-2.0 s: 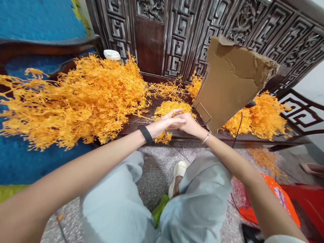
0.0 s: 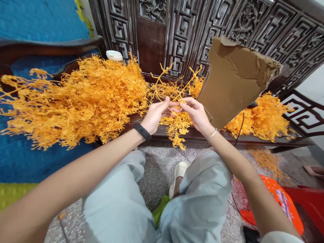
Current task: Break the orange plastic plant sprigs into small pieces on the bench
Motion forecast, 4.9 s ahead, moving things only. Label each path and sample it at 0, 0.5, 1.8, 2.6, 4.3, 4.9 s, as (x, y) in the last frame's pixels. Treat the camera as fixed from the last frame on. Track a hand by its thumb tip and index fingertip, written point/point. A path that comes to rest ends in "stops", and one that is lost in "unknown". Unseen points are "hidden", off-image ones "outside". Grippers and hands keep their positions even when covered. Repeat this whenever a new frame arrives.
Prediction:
orange plastic plant sprig: (176, 109) (174, 118) (172, 114) (168, 115) (179, 105) (181, 100)
left hand: (174, 99)/(179, 106) (169, 99)/(174, 108) (165, 95)/(172, 101) (163, 94)/(170, 105) (176, 102)/(175, 115) (178, 98)/(181, 109)
right hand: (181, 104)/(180, 102) (183, 104)/(184, 104) (175, 93)/(175, 93) (182, 104)/(180, 105) (183, 94)/(184, 97) unknown

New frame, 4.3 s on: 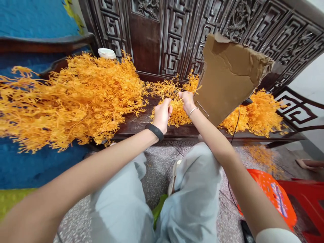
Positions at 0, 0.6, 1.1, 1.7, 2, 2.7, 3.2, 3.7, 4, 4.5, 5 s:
orange plastic plant sprig: (175, 103) (176, 97) (174, 94) (171, 94) (169, 94) (178, 112) (161, 110) (150, 94) (170, 108) (185, 99) (169, 105)
left hand: (171, 99)/(170, 113) (173, 96)/(175, 107) (172, 93)/(175, 105) (162, 91)/(169, 102) (160, 93)/(164, 103) (168, 101)/(169, 115) (153, 97)/(152, 110) (145, 83)/(149, 100) (183, 125)/(176, 127) (177, 121)/(184, 109) (173, 101)/(175, 101)

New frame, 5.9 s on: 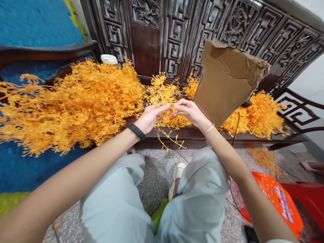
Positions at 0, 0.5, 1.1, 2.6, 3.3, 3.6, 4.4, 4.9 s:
orange plastic plant sprig: (164, 110) (162, 109) (161, 110) (157, 114) (163, 122) (172, 120) (172, 120) (169, 128)
left hand: (171, 106)/(172, 106) (169, 101)/(171, 104) (170, 105)/(167, 112) (164, 107)/(164, 117) (175, 108)/(172, 121) (177, 109)/(176, 118) (175, 107)/(177, 112) (178, 118)/(178, 127)
right hand: (174, 107)/(177, 109) (175, 110)/(172, 106) (171, 114)/(172, 111) (180, 100)/(179, 106) (181, 100)/(181, 102) (182, 98)/(181, 99) (179, 95)/(179, 95) (184, 98)/(183, 98)

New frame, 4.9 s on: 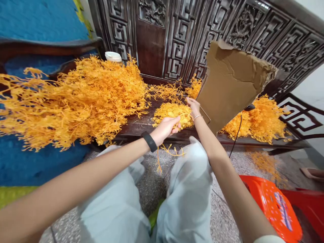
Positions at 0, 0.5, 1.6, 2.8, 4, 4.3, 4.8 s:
orange plastic plant sprig: (172, 128) (151, 120) (166, 118) (166, 119) (156, 117) (157, 115) (160, 118)
left hand: (181, 118)/(181, 128) (157, 114)/(156, 123) (169, 110)/(168, 118) (169, 111)/(169, 117) (156, 109)/(156, 116) (160, 109)/(159, 116) (165, 115)/(164, 121)
right hand: (187, 99)/(187, 99) (181, 108)/(180, 106) (183, 106)/(185, 105) (181, 109)/(181, 109) (178, 108)/(176, 108) (177, 104)/(174, 102) (173, 105)/(174, 109)

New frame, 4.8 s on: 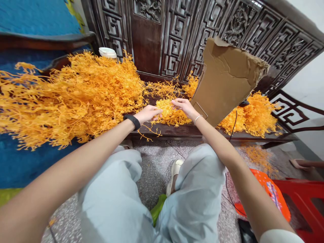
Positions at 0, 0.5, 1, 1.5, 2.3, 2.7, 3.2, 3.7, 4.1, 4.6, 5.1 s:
orange plastic plant sprig: (158, 114) (166, 115) (170, 116) (172, 114) (176, 118) (158, 110) (158, 110) (157, 114) (159, 114) (164, 110) (160, 118)
left hand: (163, 111)/(162, 117) (171, 111)/(172, 117) (171, 108)/(173, 112) (172, 104)/(173, 108) (175, 111)/(175, 115) (156, 101)/(156, 106) (161, 103)/(159, 110) (163, 113)/(158, 118) (164, 111)/(161, 117) (167, 105)/(166, 109) (164, 119)/(154, 122)
right hand: (171, 101)/(172, 105) (175, 97)/(178, 101) (176, 96)/(178, 97) (175, 88)/(175, 94) (192, 92)/(189, 93) (173, 102)/(175, 100) (173, 107)/(170, 105) (166, 101)/(166, 105) (170, 103)/(172, 104) (174, 94)/(173, 94) (180, 101)/(180, 100)

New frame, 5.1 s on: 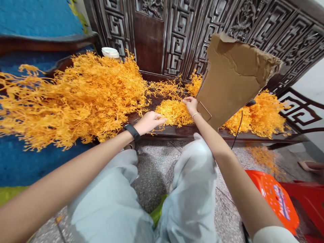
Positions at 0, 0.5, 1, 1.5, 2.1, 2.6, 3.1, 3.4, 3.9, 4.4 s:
orange plastic plant sprig: (162, 119) (160, 113) (163, 116) (162, 115) (167, 114) (168, 111) (156, 124) (151, 123) (157, 119) (157, 120)
left hand: (166, 120)/(156, 123) (166, 115)/(163, 120) (168, 121)/(162, 126) (170, 113)/(160, 121) (170, 103)/(164, 112) (170, 100)/(165, 108) (166, 122)/(153, 129) (161, 121)/(149, 128) (163, 117)/(154, 124) (166, 124)/(156, 128)
right hand: (182, 101)/(183, 100) (180, 106)/(179, 104) (171, 105)/(172, 109) (173, 102)/(174, 104) (172, 96)/(173, 96) (172, 92)/(172, 91) (191, 102)/(190, 102) (182, 105)/(182, 105) (177, 106)/(176, 105) (158, 118)/(159, 112)

